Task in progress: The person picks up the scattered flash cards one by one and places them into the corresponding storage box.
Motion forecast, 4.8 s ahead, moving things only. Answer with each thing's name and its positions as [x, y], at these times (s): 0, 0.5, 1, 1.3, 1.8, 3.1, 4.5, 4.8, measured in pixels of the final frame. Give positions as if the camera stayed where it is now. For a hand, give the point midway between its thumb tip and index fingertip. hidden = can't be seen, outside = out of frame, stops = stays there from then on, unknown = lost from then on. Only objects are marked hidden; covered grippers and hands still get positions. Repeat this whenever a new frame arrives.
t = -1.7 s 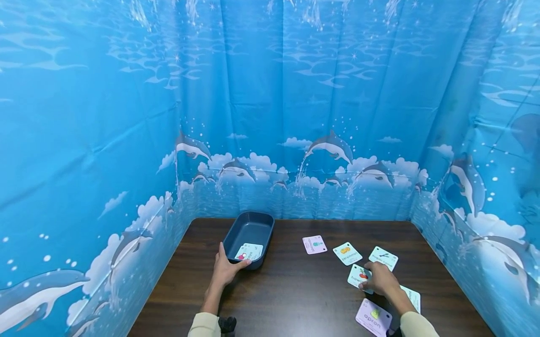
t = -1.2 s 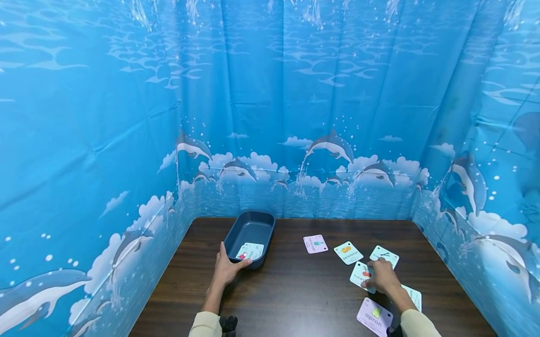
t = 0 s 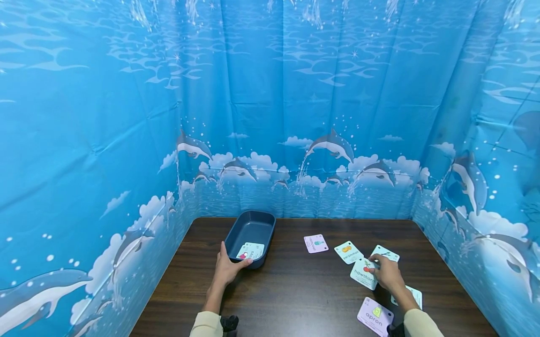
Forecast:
pale green hawthorn flash card: [365, 273] [364, 273] [363, 272] [361, 273] [356, 272] [350, 270] [342, 268] [340, 269]
right hand: [364, 266] [364, 265] [363, 265] [362, 266] [357, 266] [351, 264] [342, 263] [340, 262]

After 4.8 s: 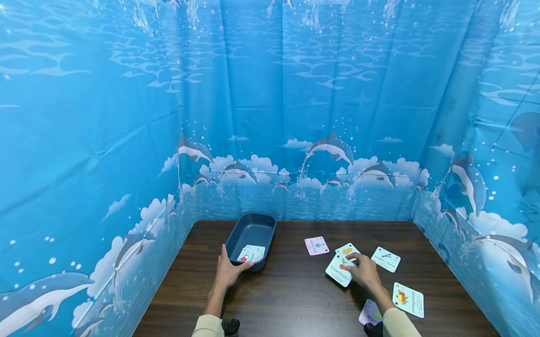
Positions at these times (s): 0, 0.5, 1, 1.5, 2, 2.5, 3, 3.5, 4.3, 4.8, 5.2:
pale green hawthorn flash card: [341, 271] [338, 270] [334, 269] [330, 270] [330, 267] [326, 265] [323, 264] [320, 265] [315, 261] [312, 259] [308, 256]
right hand: [341, 264] [338, 263] [333, 262] [330, 263] [329, 260] [326, 257] [323, 257] [320, 257] [315, 253] [311, 250] [308, 248]

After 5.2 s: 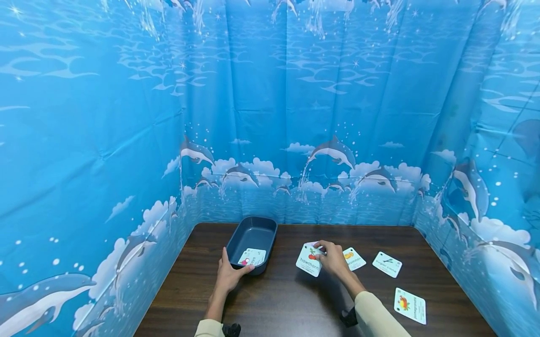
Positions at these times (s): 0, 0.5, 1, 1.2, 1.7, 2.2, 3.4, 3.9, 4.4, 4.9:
pale green hawthorn flash card: [310, 259] [307, 258] [307, 259] [309, 259] [306, 259] [302, 258] [284, 258] [276, 256] [269, 257] [265, 256]
right hand: [309, 252] [306, 250] [307, 251] [308, 251] [305, 251] [301, 250] [282, 249] [274, 248] [268, 248] [264, 247]

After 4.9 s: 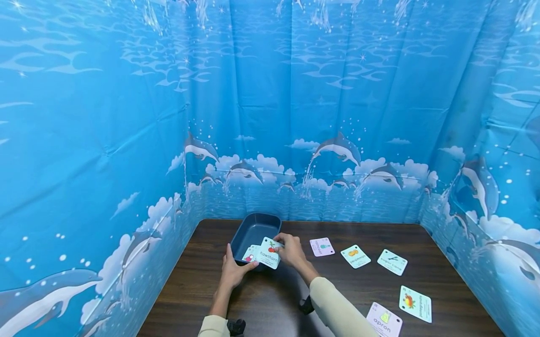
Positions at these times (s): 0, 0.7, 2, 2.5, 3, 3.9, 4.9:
pale green hawthorn flash card: [269, 253] [265, 252] [260, 249] [259, 245] [258, 247] [256, 254] [259, 254]
right hand: [268, 244] [263, 244] [259, 241] [259, 239] [257, 239] [254, 243] [268, 241]

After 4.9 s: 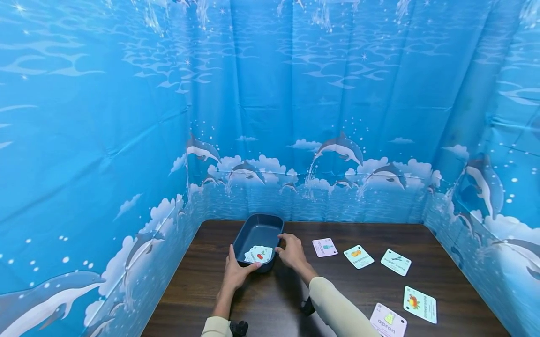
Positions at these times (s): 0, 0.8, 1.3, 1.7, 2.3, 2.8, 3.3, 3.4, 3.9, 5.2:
right hand: [271, 241] [286, 244] [297, 248] [303, 250] [314, 252] [323, 253] [335, 253] [338, 253] [355, 254] [411, 276]

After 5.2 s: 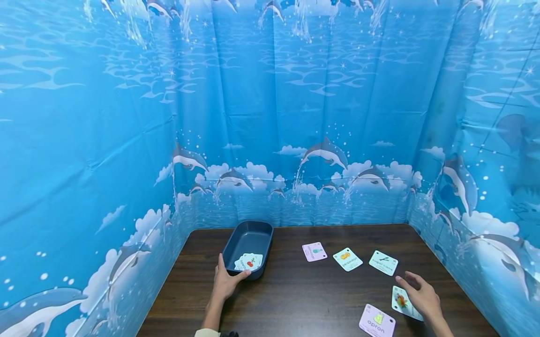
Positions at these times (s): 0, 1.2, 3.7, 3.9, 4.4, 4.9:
pale green flash card with spiky red-orange picture: [408, 303] [406, 303] [412, 301] [407, 297] [392, 285] [371, 272]
right hand: [397, 275] [398, 299] [411, 296] [409, 291] [394, 274] [372, 261]

